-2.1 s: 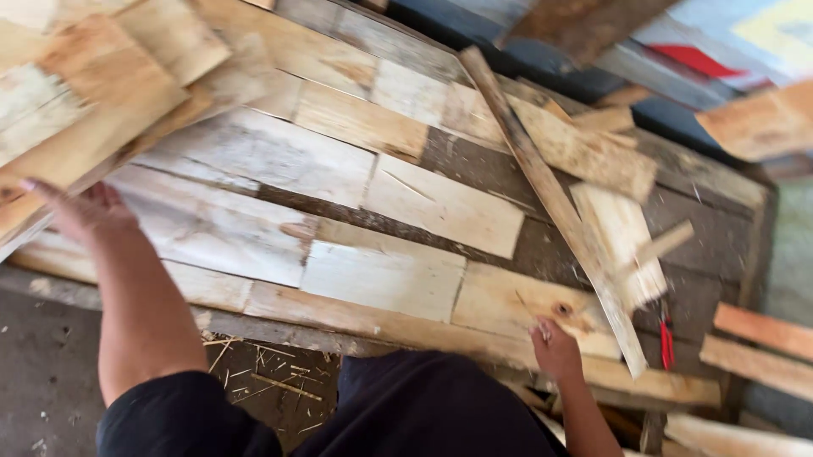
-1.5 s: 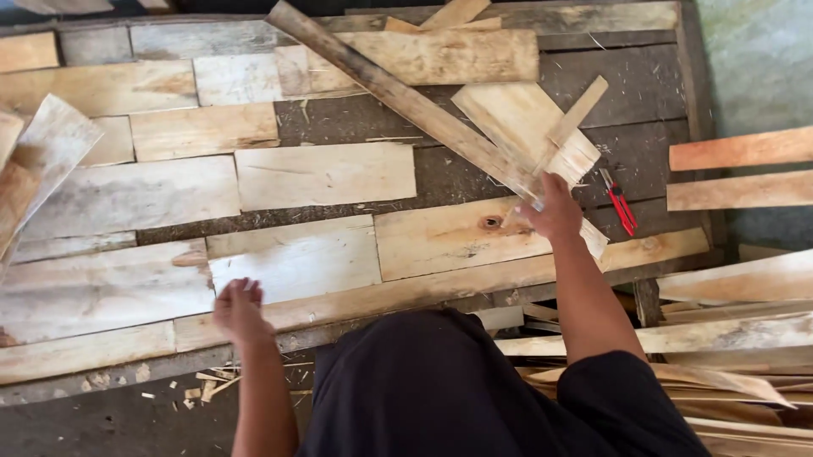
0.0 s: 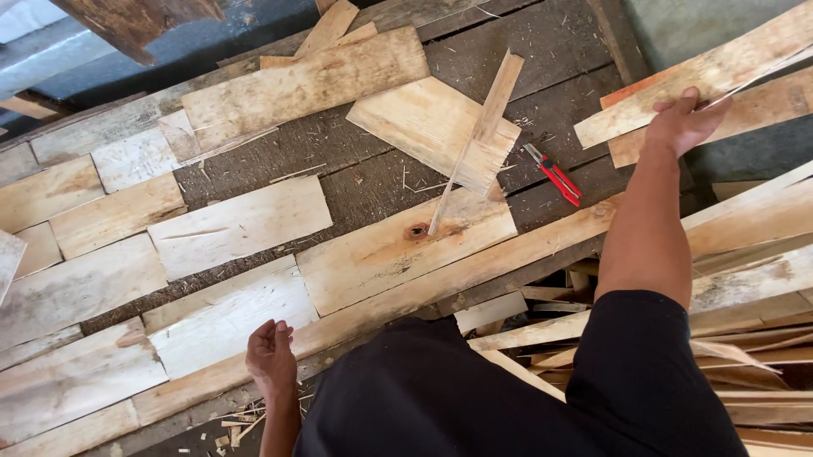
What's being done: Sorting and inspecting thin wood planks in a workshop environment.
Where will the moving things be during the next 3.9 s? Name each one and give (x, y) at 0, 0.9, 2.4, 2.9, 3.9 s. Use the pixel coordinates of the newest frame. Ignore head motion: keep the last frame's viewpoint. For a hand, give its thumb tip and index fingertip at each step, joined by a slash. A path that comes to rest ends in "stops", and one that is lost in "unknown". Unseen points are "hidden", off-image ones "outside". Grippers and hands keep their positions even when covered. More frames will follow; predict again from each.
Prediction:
long narrow wood plank: (699, 74) (608, 135) stops
small wood strip with splintered tail: (495, 102) (486, 103) (234, 261) (236, 285) (220, 316)
left hand: (280, 323)/(275, 321) (285, 311)/(275, 305) (279, 277)/(273, 267) (269, 286)/(266, 280) (263, 310)/(265, 304)
right hand: (695, 92)/(733, 92) (450, 176)/(476, 151) (329, 308)/(329, 313) (330, 295)/(329, 296) (261, 319)/(262, 309)

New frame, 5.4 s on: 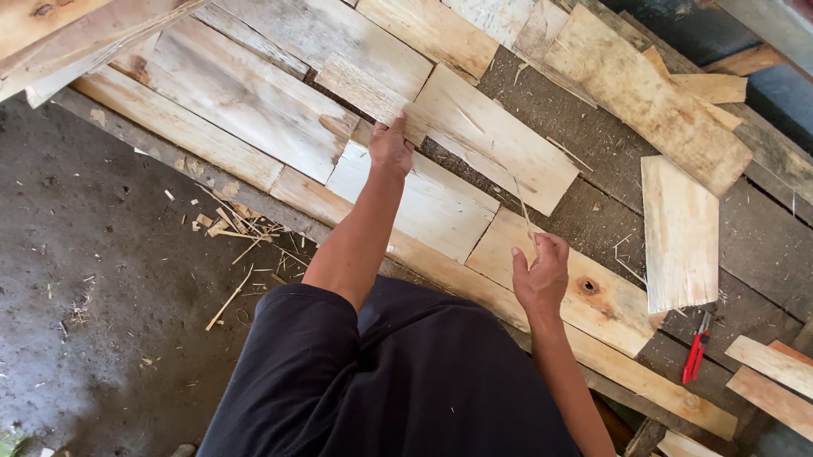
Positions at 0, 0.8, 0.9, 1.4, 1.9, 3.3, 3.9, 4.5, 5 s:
small wood strip with splintered tail: (371, 99) (367, 90) (380, 94) (509, 187) (741, 246) (761, 260) stops
wide stained tan plank: (648, 99) (648, 99) (648, 99) (648, 99) (648, 99) (687, 81) (525, 180) (519, 200) (513, 193)
short dark-streaked plank: hidden hidden hidden hidden hidden hidden (688, 101) (644, 133) (643, 126)
pale whitish plank: (540, 33) (540, 33) (540, 33) (540, 33) (540, 33) (540, 33) (540, 33) (540, 33) (603, 60)
left hand: (400, 111)/(394, 117) (396, 104)/(390, 109) (408, 113)/(405, 113) (501, 219)/(505, 215) (474, 228)/(469, 219) (510, 205)/(502, 196) (505, 178)/(502, 180) (498, 187)/(496, 182) (491, 186)/(488, 185)
right hand: (515, 251)/(532, 235) (519, 245)/(530, 234) (525, 242)/(533, 231) (512, 253)/(524, 232) (676, 289)/(688, 289) (693, 118)/(690, 93) (632, 132)/(645, 108) (643, 141)/(647, 131) (638, 132)/(646, 116)

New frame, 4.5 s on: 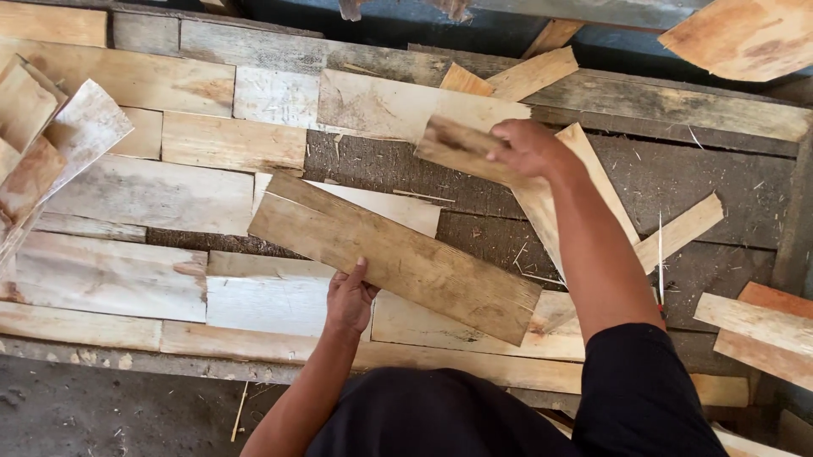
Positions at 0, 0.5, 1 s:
wide stained tan plank: (394, 260) (385, 256) (398, 279)
short dark-streaked plank: (480, 152) (477, 145) (435, 261)
pale whitish plank: (406, 108) (393, 110) (339, 213)
right hand: (489, 157)/(495, 141) (481, 149)/(487, 127) (445, 256)/(449, 250)

